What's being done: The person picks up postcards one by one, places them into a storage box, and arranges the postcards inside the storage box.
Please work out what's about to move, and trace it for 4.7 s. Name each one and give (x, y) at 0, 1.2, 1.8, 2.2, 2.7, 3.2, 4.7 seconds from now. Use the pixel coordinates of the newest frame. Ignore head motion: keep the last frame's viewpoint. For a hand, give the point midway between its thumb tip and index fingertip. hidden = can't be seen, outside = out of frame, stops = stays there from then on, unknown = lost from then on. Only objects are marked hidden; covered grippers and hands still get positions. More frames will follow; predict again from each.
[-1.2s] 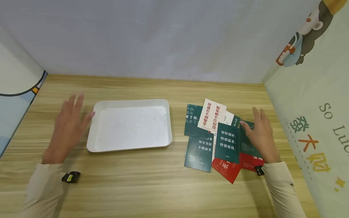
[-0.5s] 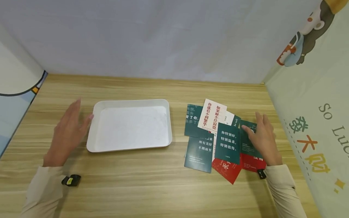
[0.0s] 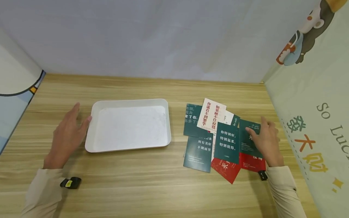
green postcard with large white characters 未来可期: (250, 139) (251, 138) (251, 138) (252, 138) (253, 139) (254, 140) (239, 119)
left hand: (87, 109) (92, 113) (97, 117) stops
right hand: (248, 122) (250, 134) (248, 138) (248, 139) (254, 134) (259, 134) (248, 113)

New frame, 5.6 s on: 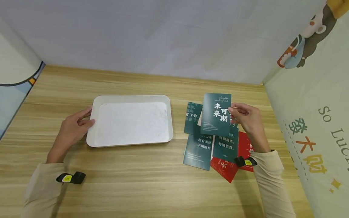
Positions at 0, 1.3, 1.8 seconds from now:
green postcard with large white characters 未来可期: (216, 114) (187, 113) (176, 113)
right hand: (224, 107) (196, 106) (186, 105)

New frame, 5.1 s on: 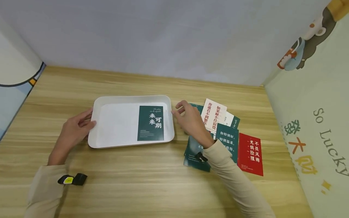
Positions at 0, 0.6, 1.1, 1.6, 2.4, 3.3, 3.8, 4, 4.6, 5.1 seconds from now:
white postcard with red characters: (214, 116) (214, 116) (214, 116) (214, 116) (213, 117) (212, 111) (214, 109) (213, 109) (214, 104) (210, 100)
right hand: (172, 109) (196, 116) (208, 112) (211, 113) (217, 112) (214, 111) (220, 105) (220, 106) (221, 102) (219, 99)

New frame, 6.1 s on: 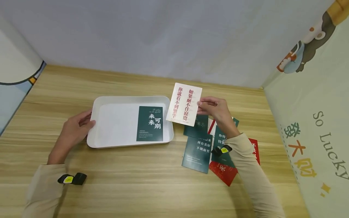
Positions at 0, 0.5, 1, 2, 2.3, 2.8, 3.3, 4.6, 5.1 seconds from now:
white postcard with red characters: (184, 105) (170, 107) (157, 113) (152, 122) stops
right hand: (195, 102) (181, 104) (169, 108) (162, 112) (163, 111) (167, 110) (177, 113) (200, 112) (200, 113)

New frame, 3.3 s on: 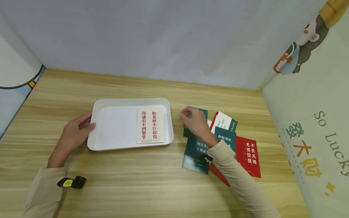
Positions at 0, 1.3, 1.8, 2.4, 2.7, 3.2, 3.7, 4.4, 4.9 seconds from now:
green postcard with faded text and 有了你: (196, 124) (196, 123) (196, 124) (195, 124) (197, 122) (197, 124) (198, 121) (194, 115) (187, 110)
right hand: (177, 114) (199, 114) (199, 115) (199, 112) (200, 110) (205, 111) (205, 109) (204, 102) (198, 99)

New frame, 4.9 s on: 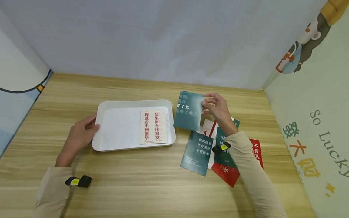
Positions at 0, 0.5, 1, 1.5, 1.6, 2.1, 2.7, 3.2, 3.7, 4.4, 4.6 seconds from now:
green postcard with faded text and 有了你: (189, 111) (176, 112) (165, 115) (157, 119) (157, 119) (155, 122) (154, 124) (154, 124) (149, 125) stops
left hand: (101, 118) (100, 119) (100, 118) (100, 119) (100, 118) (100, 118) (101, 118) (100, 118) (101, 118) (100, 115) (107, 109)
right hand: (200, 100) (187, 100) (175, 101) (167, 104) (167, 105) (164, 106) (163, 107) (163, 106) (162, 106) (158, 111) (164, 109)

